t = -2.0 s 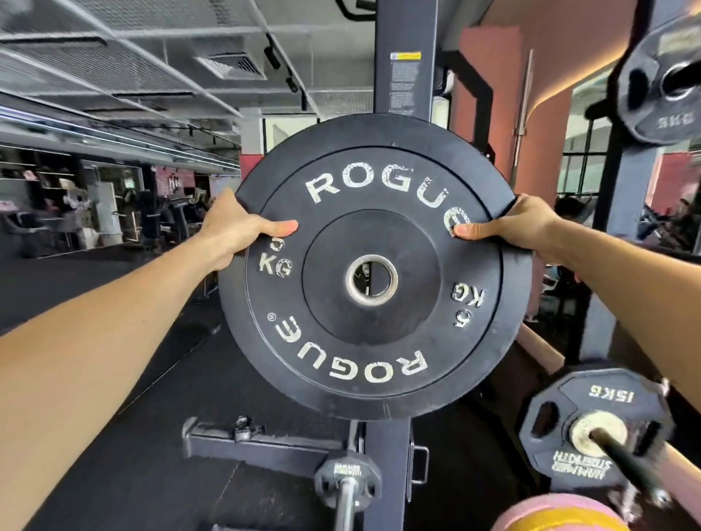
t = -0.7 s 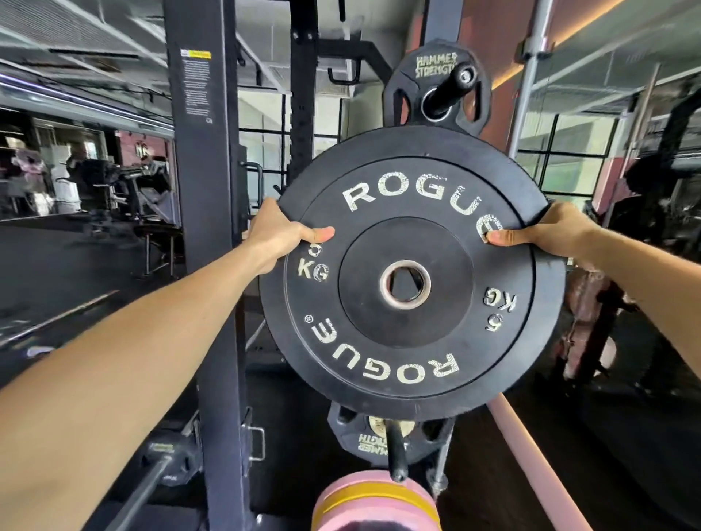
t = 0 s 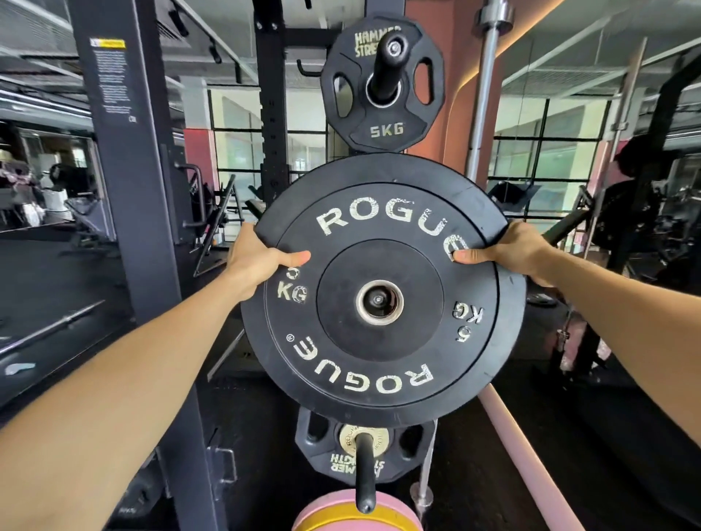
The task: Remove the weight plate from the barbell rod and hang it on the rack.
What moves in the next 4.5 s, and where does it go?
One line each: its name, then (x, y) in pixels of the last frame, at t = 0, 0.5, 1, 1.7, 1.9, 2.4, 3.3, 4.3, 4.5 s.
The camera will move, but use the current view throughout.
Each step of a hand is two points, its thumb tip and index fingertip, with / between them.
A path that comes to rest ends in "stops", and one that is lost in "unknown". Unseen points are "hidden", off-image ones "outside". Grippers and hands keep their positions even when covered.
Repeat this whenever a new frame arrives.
black Rogue 5 kg bumper plate: (379, 301) (376, 285) (374, 270) (374, 267) (385, 268) stops
left hand: (311, 258)/(274, 234) (320, 250)/(289, 228) (325, 239)/(300, 221) (318, 230)/(290, 206) (287, 225)/(272, 206) (47, 230)/(49, 211) outside (76, 470)/(93, 441) (83, 497)/(104, 463)
right hand: (453, 259)/(465, 239) (434, 250)/(449, 227) (422, 236)/(438, 218) (415, 237)/(453, 205) (383, 226)/(415, 197) (171, 233)/(228, 208) (43, 264)/(99, 245) (128, 476)/(158, 445) (138, 501)/(153, 479)

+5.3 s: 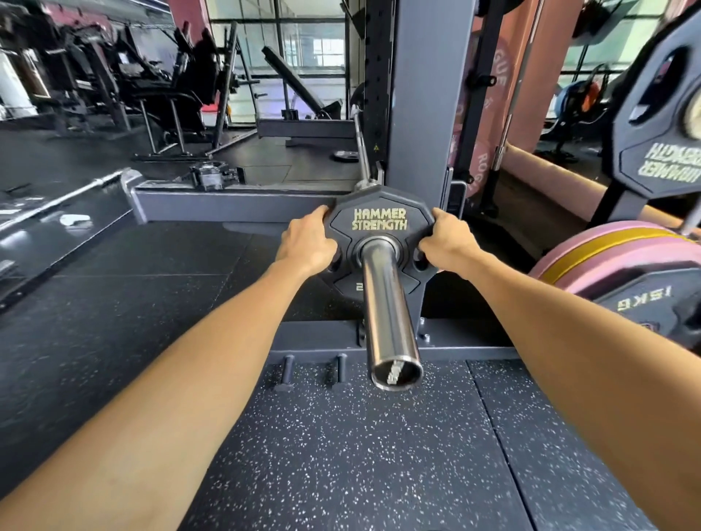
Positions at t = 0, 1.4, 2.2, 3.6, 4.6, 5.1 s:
small black Hammer Strength 2.5 kg plate: (378, 247) (414, 284) hidden hidden hidden hidden
left hand: (322, 241)/(326, 209) (287, 245)/(310, 234) unknown
right hand: (431, 241)/(424, 230) (537, 263)/(514, 249) unknown

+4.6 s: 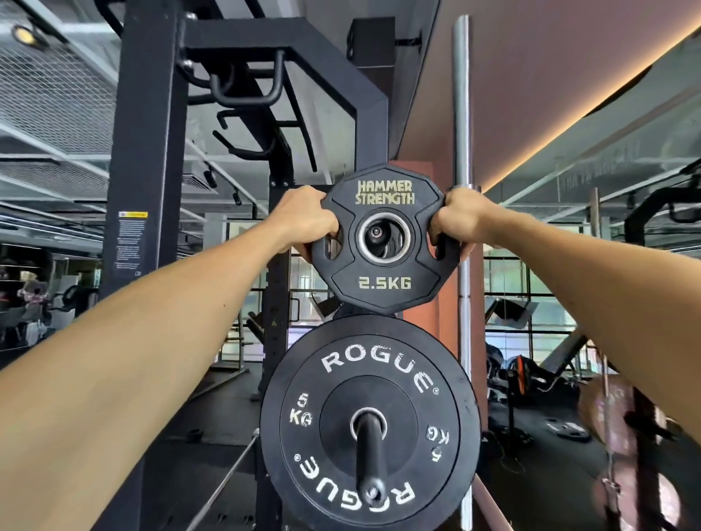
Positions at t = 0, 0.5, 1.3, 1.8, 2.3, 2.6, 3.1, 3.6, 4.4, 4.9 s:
black Rogue 5 kg bumper plate: (368, 424) (368, 424) (368, 424) (368, 424) (368, 425) (369, 425) (369, 446) (371, 487) outside outside
small black Hammer Strength 2.5 kg plate: (384, 238) (375, 238) (372, 247) stops
left hand: (329, 231)/(336, 228) (334, 225)/(327, 211) (334, 232)/(327, 221) (330, 324)/(303, 291) (321, 391)/(281, 369) (320, 395)/(281, 374) (313, 412)/(270, 385) (300, 448)/(243, 413) outside outside
right hand: (437, 233)/(436, 239) (415, 237)/(417, 233) (403, 237)/(415, 224) (393, 311)/(429, 277) (418, 393)/(451, 374) (418, 395)/(434, 379) (431, 412)/(457, 390) (450, 444)/(472, 406) (126, 505)/(248, 420) outside

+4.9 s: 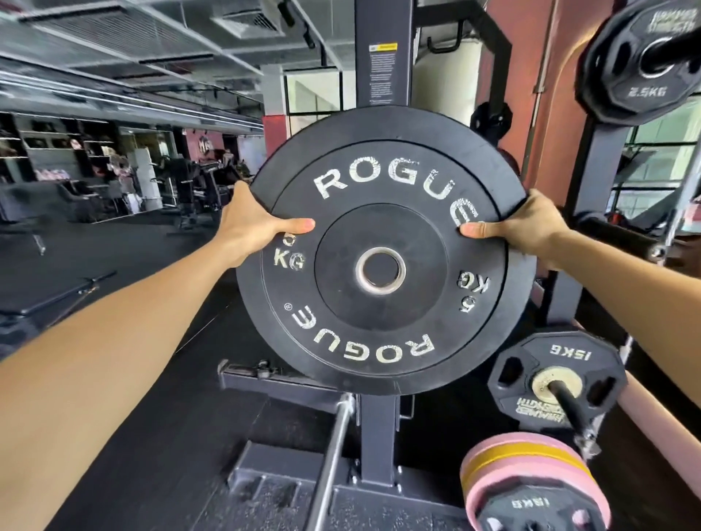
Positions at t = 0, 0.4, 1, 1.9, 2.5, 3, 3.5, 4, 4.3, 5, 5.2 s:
black Rogue 5 kg bumper plate: (380, 269) (336, 265) (304, 372) outside outside outside (329, 464) (341, 422) (343, 412) (342, 412) (341, 401)
left hand: (313, 223)/(266, 197) (280, 228)/(242, 205) (249, 350)/(219, 315) outside/(212, 497) outside/(235, 496) (264, 518)/(243, 486) (292, 452)/(272, 421) (308, 412)/(290, 390) (312, 403)/(294, 380) (312, 396)/(295, 373) (312, 389)/(304, 365)
right hand: (456, 230)/(481, 206) (391, 234)/(425, 211) (347, 372)/(382, 330) outside outside/(368, 522) outside/(376, 504) (354, 471)/(383, 442) (367, 421)/(389, 402) (368, 412)/(390, 393) (368, 404)/(390, 382) (368, 391)/(385, 368)

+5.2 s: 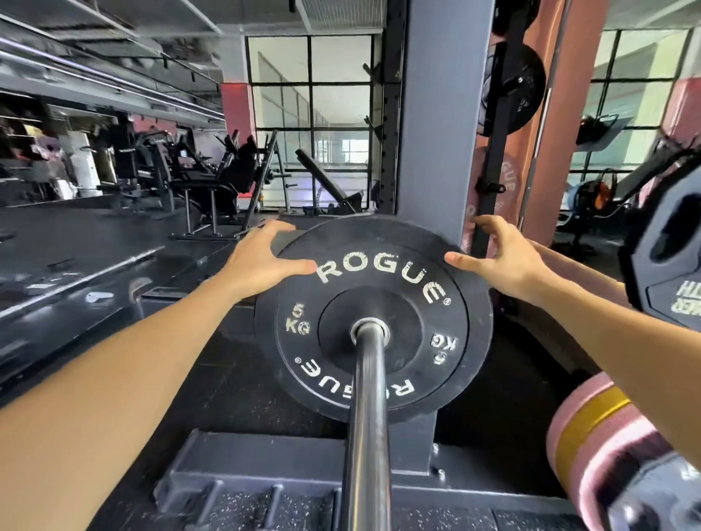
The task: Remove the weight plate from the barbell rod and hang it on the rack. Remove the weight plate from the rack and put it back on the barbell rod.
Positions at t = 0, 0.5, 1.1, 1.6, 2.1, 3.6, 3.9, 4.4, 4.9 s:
left hand: (322, 256)/(299, 220) outside outside outside outside outside outside unknown
right hand: (446, 251)/(470, 213) outside outside outside outside outside outside unknown

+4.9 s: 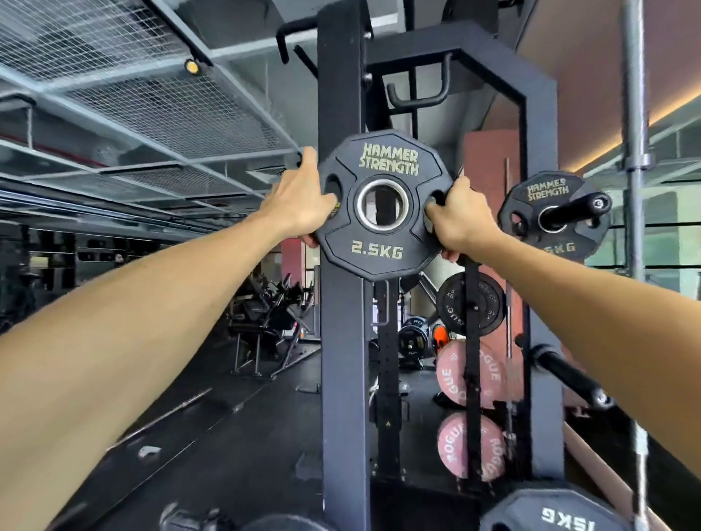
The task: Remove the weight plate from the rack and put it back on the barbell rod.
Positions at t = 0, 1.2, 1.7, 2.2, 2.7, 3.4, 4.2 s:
small black Hammer Strength 2.5 kg plate: (382, 205) (266, 314) (239, 505) outside outside outside outside
left hand: (329, 198)/(317, 172) (228, 305)/(224, 290) (194, 504)/(192, 475) outside outside outside outside
right hand: (432, 199)/(446, 200) (303, 308)/(311, 312) (279, 510)/(292, 504) outside outside outside outside

